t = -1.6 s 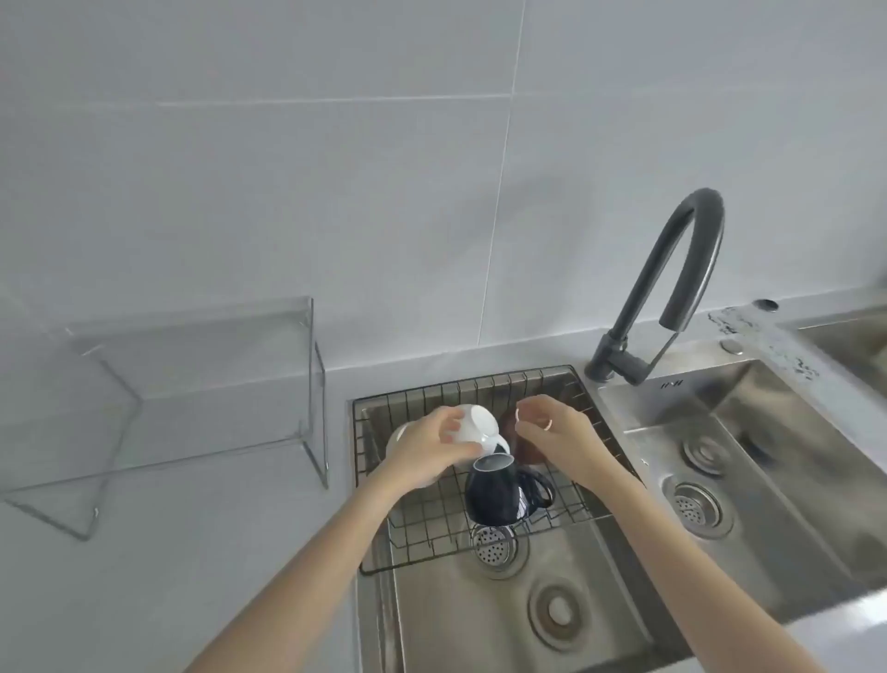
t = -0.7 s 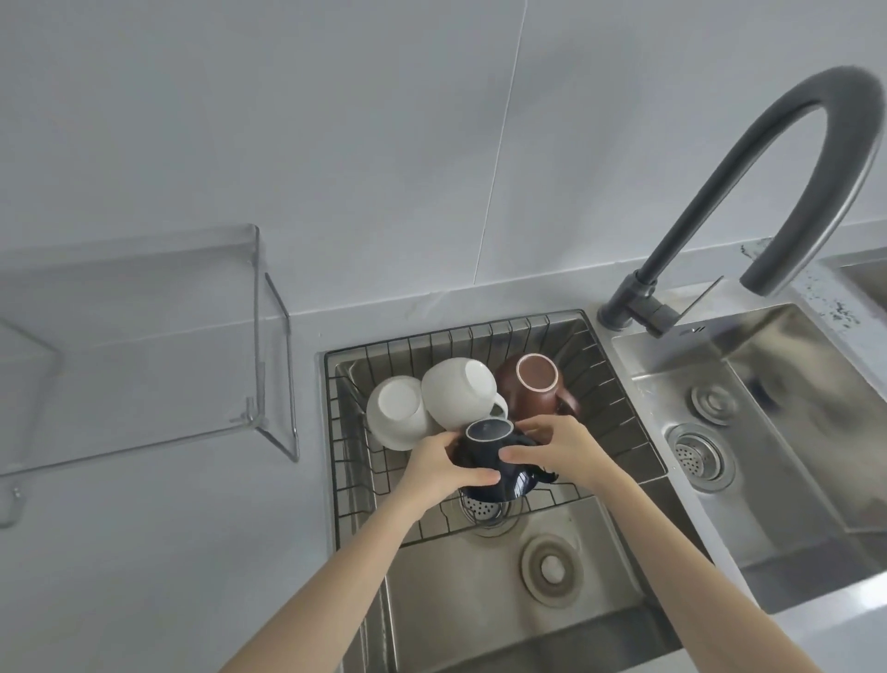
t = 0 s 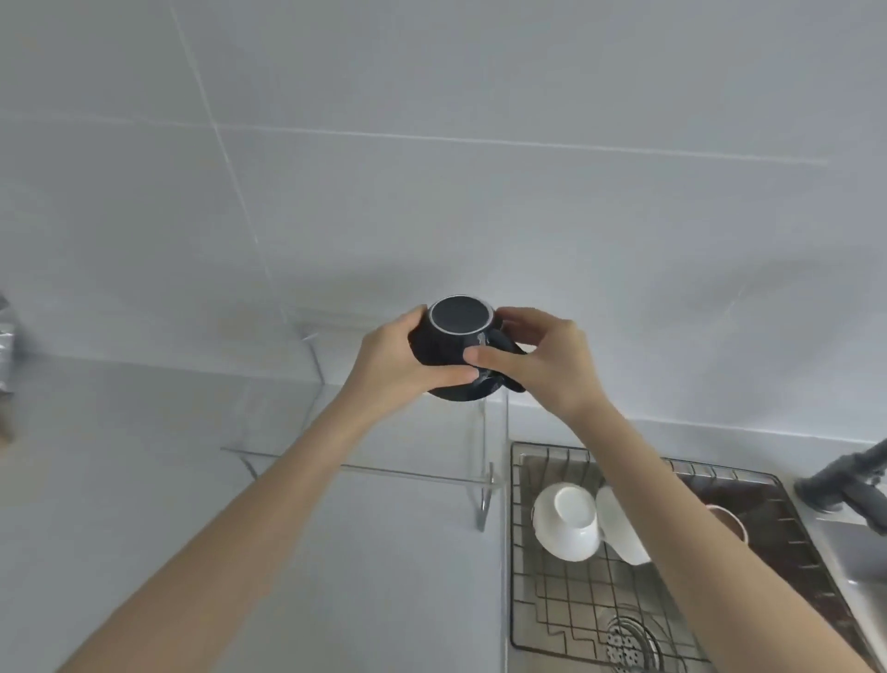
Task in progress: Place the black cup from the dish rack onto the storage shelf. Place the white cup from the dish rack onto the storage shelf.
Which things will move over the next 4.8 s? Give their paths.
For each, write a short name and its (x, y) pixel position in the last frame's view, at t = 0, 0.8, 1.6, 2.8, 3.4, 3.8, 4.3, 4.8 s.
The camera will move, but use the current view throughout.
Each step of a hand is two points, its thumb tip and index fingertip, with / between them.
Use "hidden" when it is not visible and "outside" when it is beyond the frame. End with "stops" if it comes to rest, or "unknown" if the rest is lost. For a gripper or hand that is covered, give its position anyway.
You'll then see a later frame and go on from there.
black cup: (459, 347) (326, 345) stops
white cup: (622, 527) (622, 527) (622, 527) (639, 522) (562, 368) (452, 344) (452, 352) (455, 353)
left hand: (480, 375)/(461, 321) (330, 365)/(321, 318) (398, 352)/(368, 293) (645, 544)/(630, 475) (587, 401)/(533, 331) (469, 367)/(427, 337) (465, 372)/(424, 346) (478, 374)/(435, 327)
right hand: (468, 358)/(483, 323) (314, 347)/(332, 327) (407, 321)/(420, 298) (687, 566)/(670, 549) (641, 380)/(621, 358) (526, 346)/(500, 349) (510, 352)/(498, 322) (536, 357)/(535, 321)

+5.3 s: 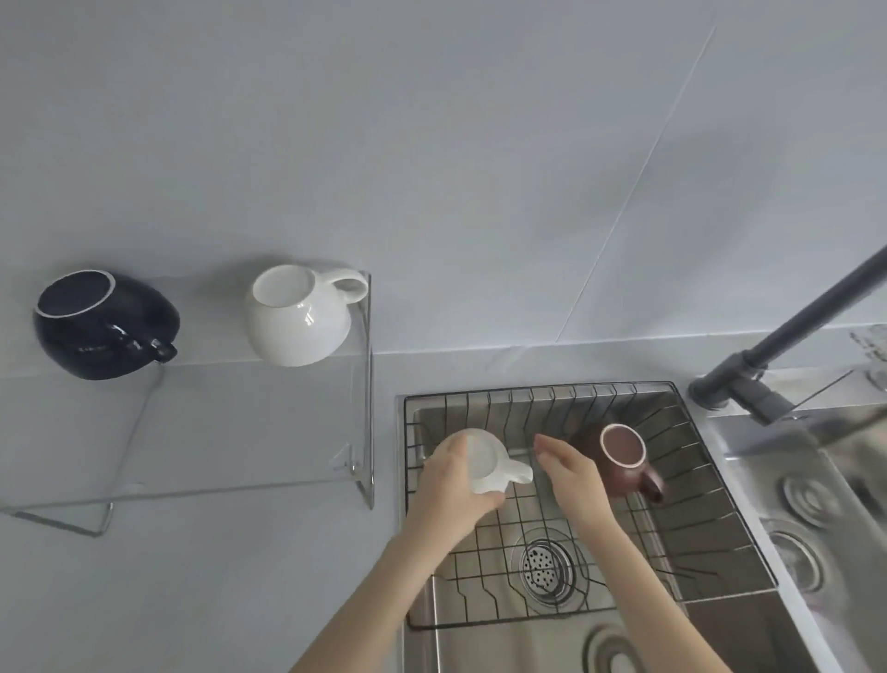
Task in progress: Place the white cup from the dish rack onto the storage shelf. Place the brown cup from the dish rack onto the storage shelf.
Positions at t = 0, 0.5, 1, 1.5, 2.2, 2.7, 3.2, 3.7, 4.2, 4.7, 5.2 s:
white cup: (478, 462) (475, 464) (496, 423) (294, 367) (46, 430) (43, 429) (32, 437) stops
brown cup: (615, 458) (615, 458) (615, 458) (615, 458) (615, 458) (615, 458) (615, 458) (615, 458) (613, 454) (592, 420) (346, 364)
left hand: (508, 493)/(488, 441) (494, 491)/(452, 439) (520, 453)/(469, 388) (308, 409)/(248, 336) outside (18, 471)/outside (338, 439)/(316, 353) (601, 473)/(577, 431) (617, 486)/(581, 425) (603, 444)/(567, 381) (364, 415)/(316, 313)
right hand: (541, 458)/(532, 438) (519, 469)/(509, 457) (542, 433)/(528, 412) (327, 366)/(287, 373) (62, 423)/(97, 440) (70, 424)/(56, 431) (380, 345)/(361, 326) (678, 450)/(666, 434) (644, 480)/(647, 463) (630, 438)/(629, 415) (402, 382)/(394, 366)

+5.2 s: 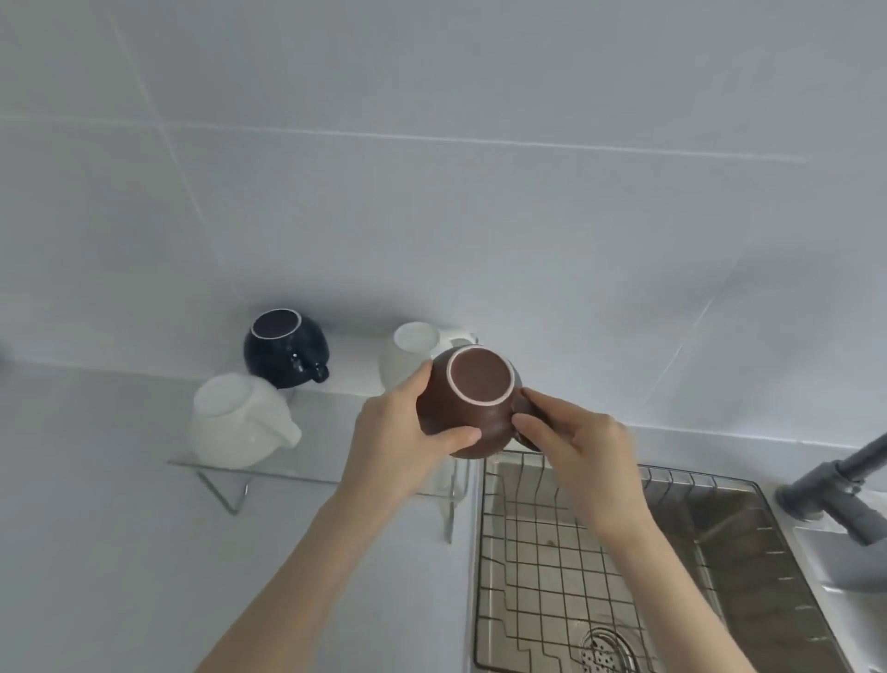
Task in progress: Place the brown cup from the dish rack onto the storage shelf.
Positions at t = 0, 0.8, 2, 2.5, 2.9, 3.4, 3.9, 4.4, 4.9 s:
white cup: (414, 352) (414, 352) (414, 352) (414, 352) (414, 352) (415, 358) (407, 357) (376, 357) (376, 357)
brown cup: (473, 400) (399, 436) (387, 437) stops
left hand: (487, 439)/(458, 359) (398, 464)/(389, 402) (333, 393)/(373, 395) (326, 407)/(370, 405) (311, 405)/(340, 402) (357, 336)/(391, 351) (346, 331)/(383, 342) (265, 275)/(311, 292) (219, 290)/(264, 313)
right hand: (515, 420)/(511, 406) (435, 445)/(433, 446) unknown

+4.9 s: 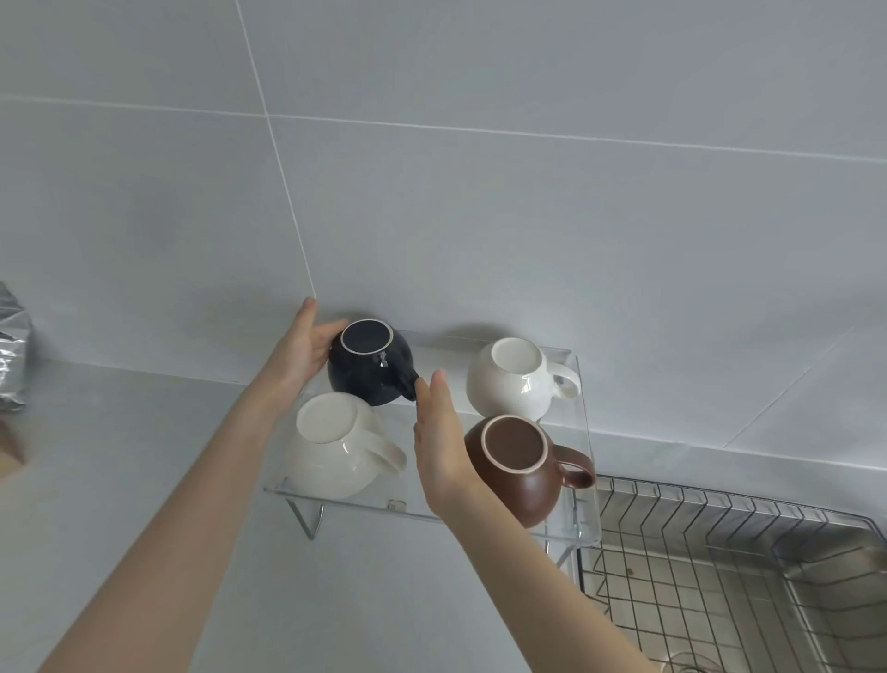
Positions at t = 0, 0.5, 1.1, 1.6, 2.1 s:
left hand: (316, 300)/(351, 324) (308, 313)/(352, 330) (261, 363)/(321, 376) (245, 398)/(301, 398) (311, 403)/(321, 422)
right hand: (433, 371)/(404, 369) (438, 350)/(419, 354) (427, 438)/(410, 427) (416, 460)/(394, 446) (406, 456)/(400, 430)

